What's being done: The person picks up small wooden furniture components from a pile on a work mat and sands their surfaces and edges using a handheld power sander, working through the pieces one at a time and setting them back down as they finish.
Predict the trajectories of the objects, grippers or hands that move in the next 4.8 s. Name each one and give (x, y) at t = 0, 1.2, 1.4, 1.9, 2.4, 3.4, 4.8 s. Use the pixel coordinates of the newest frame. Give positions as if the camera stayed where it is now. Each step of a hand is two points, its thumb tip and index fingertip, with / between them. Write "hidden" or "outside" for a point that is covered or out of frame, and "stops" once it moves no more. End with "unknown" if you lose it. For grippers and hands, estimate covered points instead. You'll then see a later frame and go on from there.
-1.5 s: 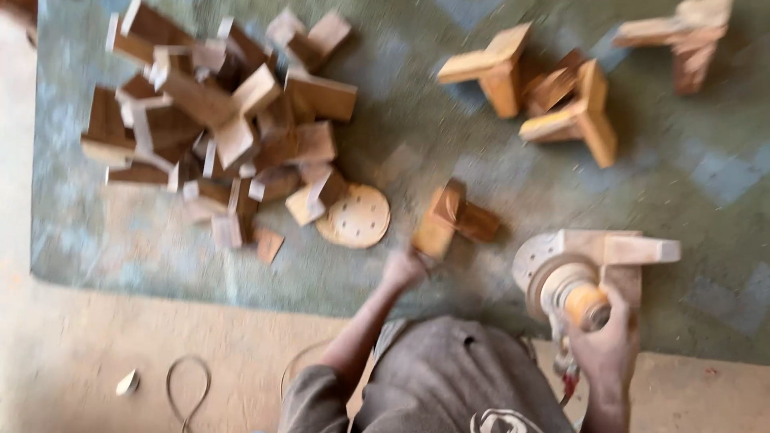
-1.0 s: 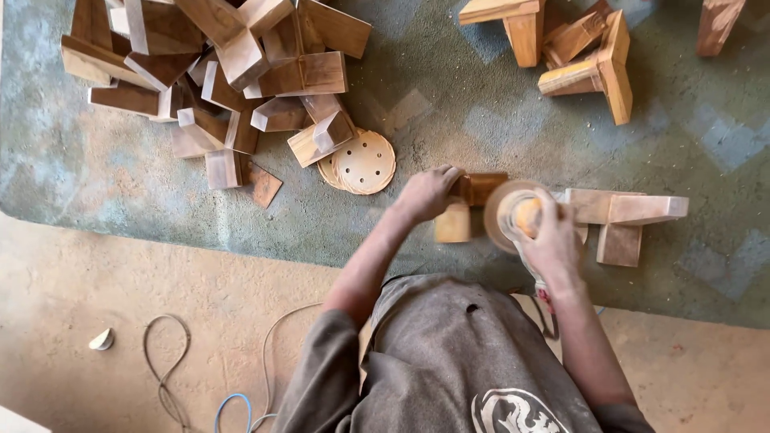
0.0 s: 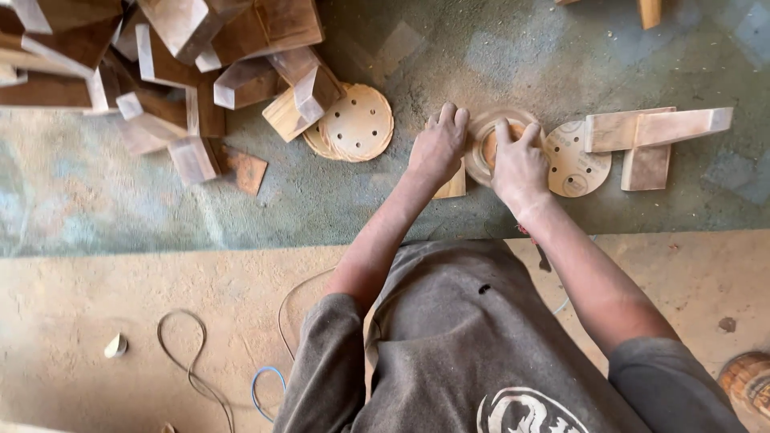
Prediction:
orange handheld orbital sander: (503, 146) (490, 109) (482, 98) (495, 156) (493, 123) (520, 175) (470, 152)
three-armed wooden furniture leg: (452, 176) (446, 141) (447, 146) (447, 145) (445, 143) (453, 144) (413, 142)
left hand: (457, 143)/(459, 122) (457, 142)/(426, 107) (455, 141)/(420, 105) (455, 144)/(423, 102) (455, 143)/(424, 104) (453, 152)/(435, 117) (421, 176)/(406, 155)
right hand: (505, 160)/(506, 115) (491, 129)/(483, 89) (483, 122)/(468, 80) (497, 174)/(488, 142) (490, 148)/(498, 102) (512, 195)/(531, 151) (472, 173)/(466, 132)

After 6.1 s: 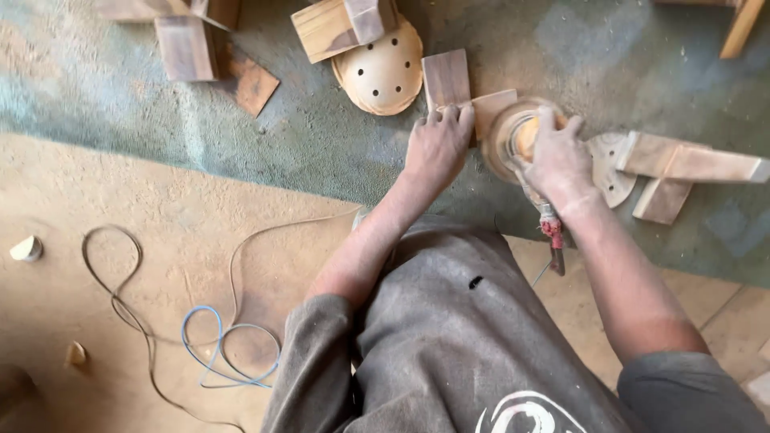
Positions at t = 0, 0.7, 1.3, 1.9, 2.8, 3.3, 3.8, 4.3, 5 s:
orange handheld orbital sander: (529, 140) (520, 125) (518, 103) (539, 192) (549, 210) (583, 204) (585, 203) (616, 193) (622, 224)
three-armed wooden furniture leg: (463, 101) (453, 96) (450, 102) (468, 112) (485, 134) (456, 102) (466, 90) (513, 170) (467, 145)
left hand: (452, 135)/(461, 108) (457, 136)/(464, 113) (456, 144)/(458, 125) (447, 144)/(461, 124) (473, 179)/(473, 141) (439, 146)/(410, 113) (460, 150)/(451, 144) (469, 153)/(480, 145) (430, 145)/(440, 132)
right hand: (514, 151)/(548, 86) (504, 153)/(542, 97) (503, 132)/(539, 77) (519, 207)/(560, 171) (527, 224)/(584, 199) (557, 221)/(619, 199) (561, 217)/(626, 193) (589, 214)/(666, 192) (592, 243)/(671, 229)

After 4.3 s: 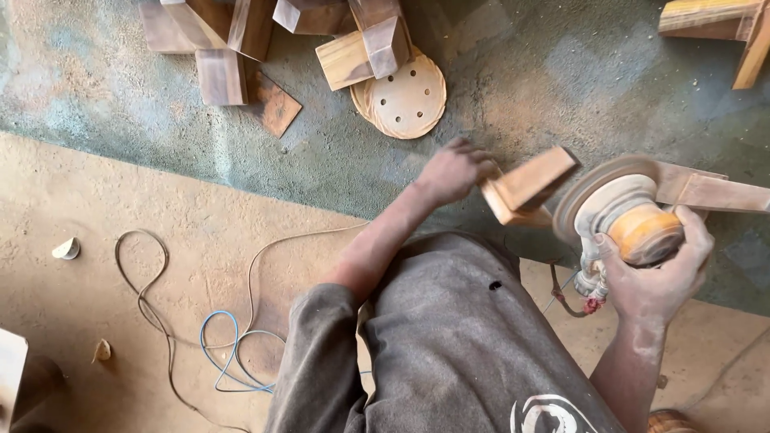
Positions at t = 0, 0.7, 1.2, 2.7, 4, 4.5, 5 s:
orange handheld orbital sander: (626, 220) (632, 251) (566, 213) (498, 177) (531, 181) (633, 204) (634, 245)
three-armed wooden furniture leg: (525, 192) (479, 167) (485, 137) (485, 112) (468, 146) (489, 159) (493, 148)
left hand: (481, 175)/(492, 167) (443, 166)/(453, 154) (444, 164)/(455, 147) (461, 164)/(462, 152) (443, 176)/(449, 161) (443, 176)/(451, 162) (455, 200)/(471, 166)
right hand: (599, 239)/(676, 222) (601, 268)/(682, 258) (546, 238)/(606, 194) (499, 215)/(508, 157) (520, 216)/(544, 172) (614, 233)/(666, 181) (610, 264)/(681, 240)

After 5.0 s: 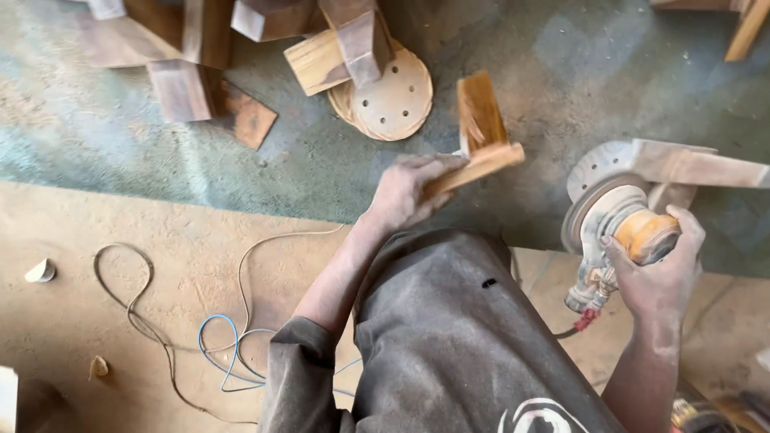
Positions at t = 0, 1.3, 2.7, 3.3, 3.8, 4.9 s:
orange handheld orbital sander: (626, 226) (485, 171) (547, 174) (612, 203) (566, 205) (621, 230)
three-armed wooden furniture leg: (481, 142) (504, 93) (490, 147) (424, 141) (421, 121) (483, 191)
left hand: (446, 198)/(460, 163) (452, 182)/(456, 157) (448, 190)/(460, 162) (406, 191)/(399, 169) (422, 156)/(419, 148) (470, 208)/(472, 160)
right hand: (603, 246)/(672, 219) (492, 211)/(495, 147) (537, 213)/(574, 158) (595, 222)/(654, 188) (549, 223)/(603, 188) (599, 244)/(660, 228)

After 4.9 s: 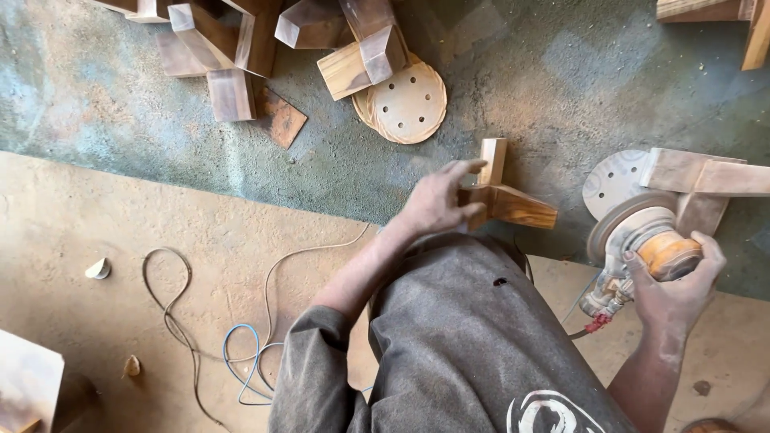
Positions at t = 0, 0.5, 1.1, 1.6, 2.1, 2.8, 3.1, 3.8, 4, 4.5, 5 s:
orange handheld orbital sander: (650, 244) (609, 235) (543, 186) (547, 180) (529, 206) (517, 192) (547, 231) (574, 169) (554, 161) (563, 149) (643, 183)
three-armed wooden furniture leg: (498, 195) (511, 190) (498, 143) (489, 136) (482, 142) (484, 141) (490, 148) (493, 167) (489, 164) (493, 167) (508, 163)
left hand: (486, 211)/(488, 165) (511, 239)/(525, 187) (514, 181)/(496, 141) (506, 147)/(487, 123) (509, 163)/(480, 123) (498, 163)/(476, 113) (499, 164)/(474, 106) (478, 170)/(482, 151) (473, 165)/(487, 144) (471, 169)/(490, 148) (488, 162)/(499, 143)
right hand: (626, 258)/(692, 242) (589, 252)/(654, 225) (521, 205)/(568, 166) (526, 200)/(575, 156) (509, 218)/(557, 182) (499, 207)/(543, 173) (527, 238)/(574, 211) (549, 192)/(598, 147) (539, 187)/(567, 135) (553, 174)/(564, 133) (615, 200)/(677, 148)

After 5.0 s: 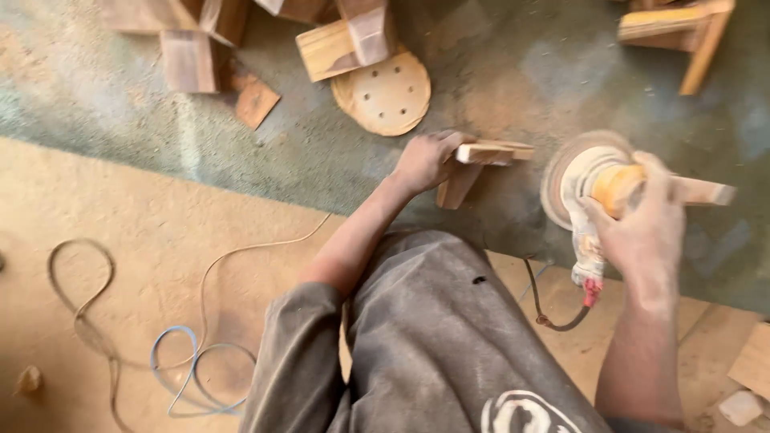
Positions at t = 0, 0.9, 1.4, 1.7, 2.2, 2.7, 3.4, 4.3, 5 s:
orange handheld orbital sander: (602, 185) (490, 163) (565, 176) (593, 218) (501, 166) (493, 151) (492, 177) (395, 179) (394, 185)
three-armed wooden furniture leg: (479, 161) (445, 199) (480, 158) (447, 153) (431, 158) (428, 162) (434, 157) (455, 164) (453, 175)
left hand: (460, 159)/(472, 141) (459, 169)/(455, 148) (459, 156)/(474, 135) (404, 163)/(410, 141) (399, 169)/(392, 152) (402, 169)/(397, 151) (389, 175)/(391, 153) (387, 181)/(379, 150) (382, 178)/(372, 149)
right hand: (577, 199)/(631, 154) (492, 200)/(506, 151) (545, 201)/(595, 157) (576, 231)/(634, 198) (488, 201)/(526, 145) (487, 185)/(520, 133) (480, 212)/(511, 160) (394, 210)/(387, 163) (391, 215)/(382, 171)

